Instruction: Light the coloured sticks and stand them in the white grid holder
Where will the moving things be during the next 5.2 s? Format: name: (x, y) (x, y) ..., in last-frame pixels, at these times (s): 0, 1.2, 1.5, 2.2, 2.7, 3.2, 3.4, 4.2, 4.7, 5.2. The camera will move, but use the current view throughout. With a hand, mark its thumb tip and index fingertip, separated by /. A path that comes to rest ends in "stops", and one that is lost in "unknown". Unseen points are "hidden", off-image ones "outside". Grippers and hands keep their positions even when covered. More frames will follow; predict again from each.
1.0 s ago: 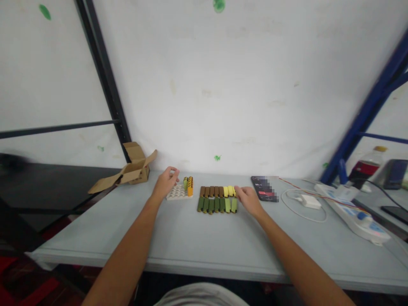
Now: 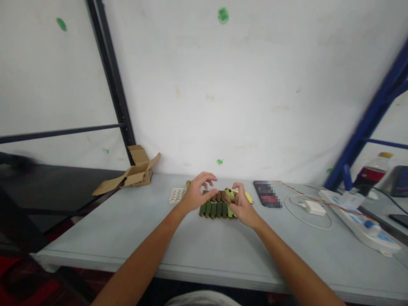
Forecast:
light green lighter: (230, 195) (187, 186) (187, 186) (187, 186) (188, 187) (188, 187) hidden hidden hidden hidden
light green lighter: hidden (239, 211) (241, 213) (239, 192) (243, 196) (238, 195) (236, 195) (178, 180) (187, 188) (187, 189)
left hand: (217, 189)/(216, 182) (190, 192)/(185, 190) (190, 191)/(185, 190) (191, 193)/(186, 192) (182, 180)/(180, 184) (178, 170)/(178, 177) (192, 175)/(194, 176) (183, 181)/(179, 182) (189, 192)/(185, 191) (190, 192)/(185, 191)
right hand: (227, 204)/(231, 191) (247, 214)/(235, 214) (242, 219)/(236, 216) (238, 191)/(239, 194) (241, 185)/(245, 199) unknown

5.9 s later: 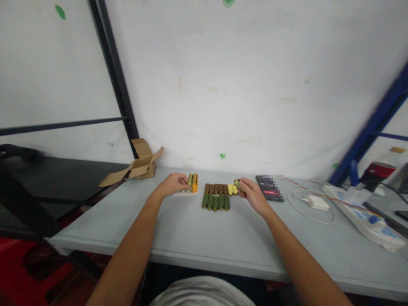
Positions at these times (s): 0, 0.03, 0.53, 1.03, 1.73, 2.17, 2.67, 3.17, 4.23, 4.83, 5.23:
light green lighter: (237, 184) (238, 184) (242, 191) (235, 194) (185, 175) (188, 183) (189, 184) (190, 188) stops
dark green lighter: (227, 202) (227, 202) (227, 202) (227, 202) (227, 202) (227, 202) (230, 207) (234, 188) (235, 193) (177, 162) (183, 177)
left hand: (192, 188)/(187, 187) (192, 189)/(187, 188) (186, 170)/(185, 178) (188, 168)/(189, 175) (190, 177)/(187, 177) (191, 189)/(185, 186) (193, 192)/(185, 185) (181, 168)/(178, 173) (185, 168)/(186, 166) (178, 164)/(179, 164) (186, 178)/(187, 178)
right hand: (239, 181)/(236, 187) (239, 181)/(236, 188) (237, 181)/(243, 196) (236, 181)/(233, 199) (234, 202)/(224, 199) (240, 207)/(225, 206) (236, 208)/(226, 206) (233, 189)/(231, 191) (239, 181)/(232, 196) (226, 202)/(221, 192) (231, 207)/(217, 204)

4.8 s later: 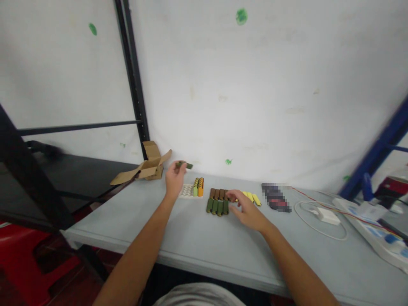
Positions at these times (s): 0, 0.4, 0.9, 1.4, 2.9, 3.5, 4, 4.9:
dark green lighter: (186, 165) (190, 180) (192, 183) (192, 181) hidden hidden hidden (193, 180)
dark green lighter: (226, 207) (226, 207) (230, 212) (240, 193) (199, 171) (192, 182) stops
left hand: (186, 167)/(187, 167) (193, 181)/(193, 182) (193, 184)/(194, 185) (192, 185)/(196, 184) (199, 173)/(198, 175) (193, 184)/(190, 188) (193, 186)/(191, 188) (185, 171)/(187, 180)
right hand: (232, 208)/(227, 197) (236, 213)/(222, 210) (233, 213)/(224, 211) (239, 191)/(237, 199) (228, 206)/(225, 195) (231, 213)/(216, 211) (226, 217)/(221, 214) unknown

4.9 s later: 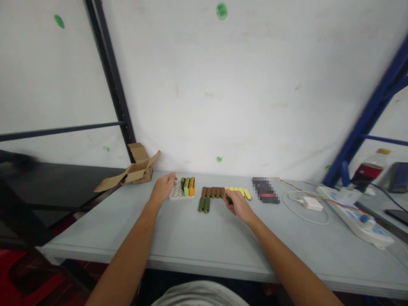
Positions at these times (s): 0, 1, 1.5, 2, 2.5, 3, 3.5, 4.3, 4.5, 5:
dark green lighter: hidden (227, 201) (215, 197) (177, 184) (182, 186) stops
dark green lighter: (207, 205) (207, 205) (207, 205) (207, 205) (207, 209) (213, 209) (219, 205) (229, 198) (229, 199) (214, 196)
left hand: (174, 172)/(177, 181) (187, 175)/(190, 182) (218, 196)/(217, 196) (179, 180)/(177, 182) (184, 184)/(183, 184) (185, 184)/(182, 185) (185, 188)/(181, 188) (170, 177)/(173, 175) (170, 174)/(173, 172) (220, 198)/(220, 197)

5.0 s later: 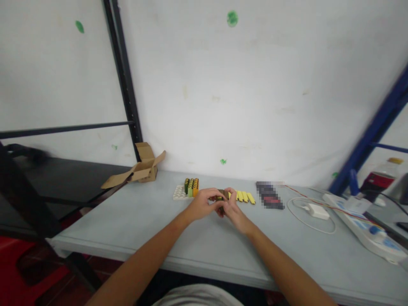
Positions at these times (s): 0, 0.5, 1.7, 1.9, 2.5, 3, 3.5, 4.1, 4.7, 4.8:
dark green lighter: (219, 198) (177, 181) (186, 189) (186, 189) (186, 189) (186, 189) (186, 189) (186, 189) hidden hidden
dark green lighter: (204, 205) (204, 205) (214, 210) (216, 222) (216, 212) (223, 207) (229, 202) (222, 203) (180, 184) (184, 188)
left hand: (224, 200)/(224, 199) (179, 179)/(178, 178) (182, 185)/(183, 184) (178, 182)/(180, 182) (179, 179)/(179, 182) (180, 179)/(179, 182) (181, 177)/(180, 180) (221, 203)/(222, 199) (182, 183)/(179, 182) (185, 187)/(182, 186)
right hand: (224, 201)/(223, 193) (221, 215)/(207, 205) (218, 209)/(212, 210) (220, 211)/(214, 213) (214, 217)/(212, 215) (225, 194)/(232, 208) (228, 199)/(227, 208) (224, 195)/(218, 208) (245, 188)/(245, 188) (249, 188)/(249, 189)

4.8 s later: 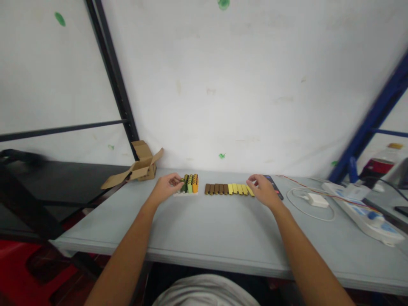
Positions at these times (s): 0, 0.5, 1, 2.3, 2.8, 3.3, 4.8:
yellow lighter: (251, 191) (251, 191) (250, 197) (251, 181) (250, 182) hidden hidden
left hand: (184, 184)/(181, 183) (186, 187)/(183, 188) (187, 189)/(183, 190) (175, 174)/(175, 182) stops
right hand: (248, 181)/(248, 183) (253, 184)/(249, 185) (256, 198)/(246, 196) (249, 174)/(247, 181) (248, 175)/(249, 186) unknown

